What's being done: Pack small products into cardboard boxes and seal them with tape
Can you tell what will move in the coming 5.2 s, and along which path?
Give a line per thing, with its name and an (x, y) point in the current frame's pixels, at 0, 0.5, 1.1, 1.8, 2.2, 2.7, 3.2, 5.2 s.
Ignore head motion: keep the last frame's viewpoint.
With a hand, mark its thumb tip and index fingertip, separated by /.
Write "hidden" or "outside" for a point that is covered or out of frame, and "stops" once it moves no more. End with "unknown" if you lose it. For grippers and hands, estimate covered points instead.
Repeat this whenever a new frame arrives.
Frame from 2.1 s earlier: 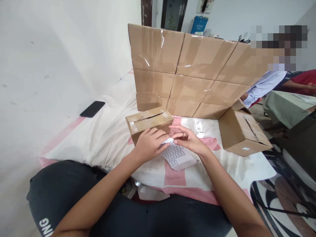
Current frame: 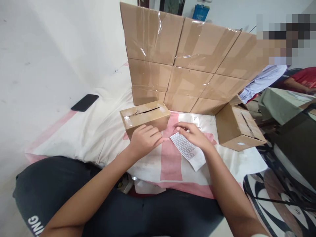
small taped cardboard box: (145, 118) (145, 120) (144, 127) (145, 127) (145, 127) (143, 132) (288, 199) hidden
left hand: (165, 137)/(158, 138) (141, 117)/(136, 109) (134, 119)/(137, 112) (137, 122)/(138, 114) (136, 122)/(138, 113) (134, 121)/(137, 113) (134, 128)/(135, 123) (127, 139)/(132, 136)
right hand: (177, 129)/(174, 130) (180, 122)/(181, 126) (165, 134)/(166, 135) (165, 129)/(171, 118) (168, 125)/(168, 127) (154, 151)/(168, 122) (274, 225)/outside (33, 131)/(29, 161)

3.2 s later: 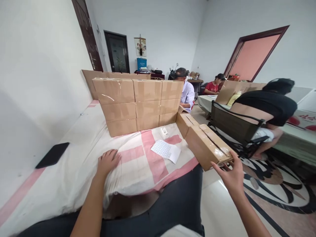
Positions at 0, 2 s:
left hand: (117, 155)/(117, 151) (116, 163)/(120, 158)
right hand: (211, 161)/(228, 150) (42, 179)/(36, 211)

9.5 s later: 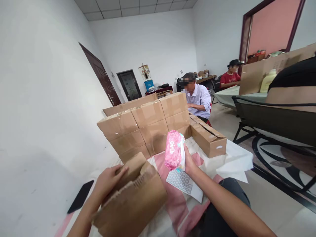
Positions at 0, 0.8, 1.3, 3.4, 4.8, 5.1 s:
small cardboard box with torn flaps: hidden (130, 202) (142, 204) (133, 197) stops
pink pack of wipes: (175, 151) (152, 180) (133, 204) (129, 203) hidden hidden

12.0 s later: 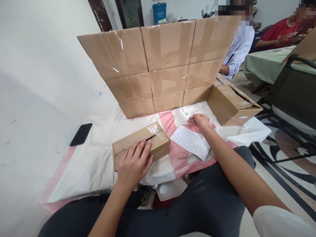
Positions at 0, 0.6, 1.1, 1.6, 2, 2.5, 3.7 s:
right hand: (191, 118)/(193, 118) (191, 118)/(193, 120) (191, 118)/(194, 120) (191, 119)/(195, 122) (193, 118)/(199, 121) (192, 118)/(197, 125) (191, 114)/(193, 119)

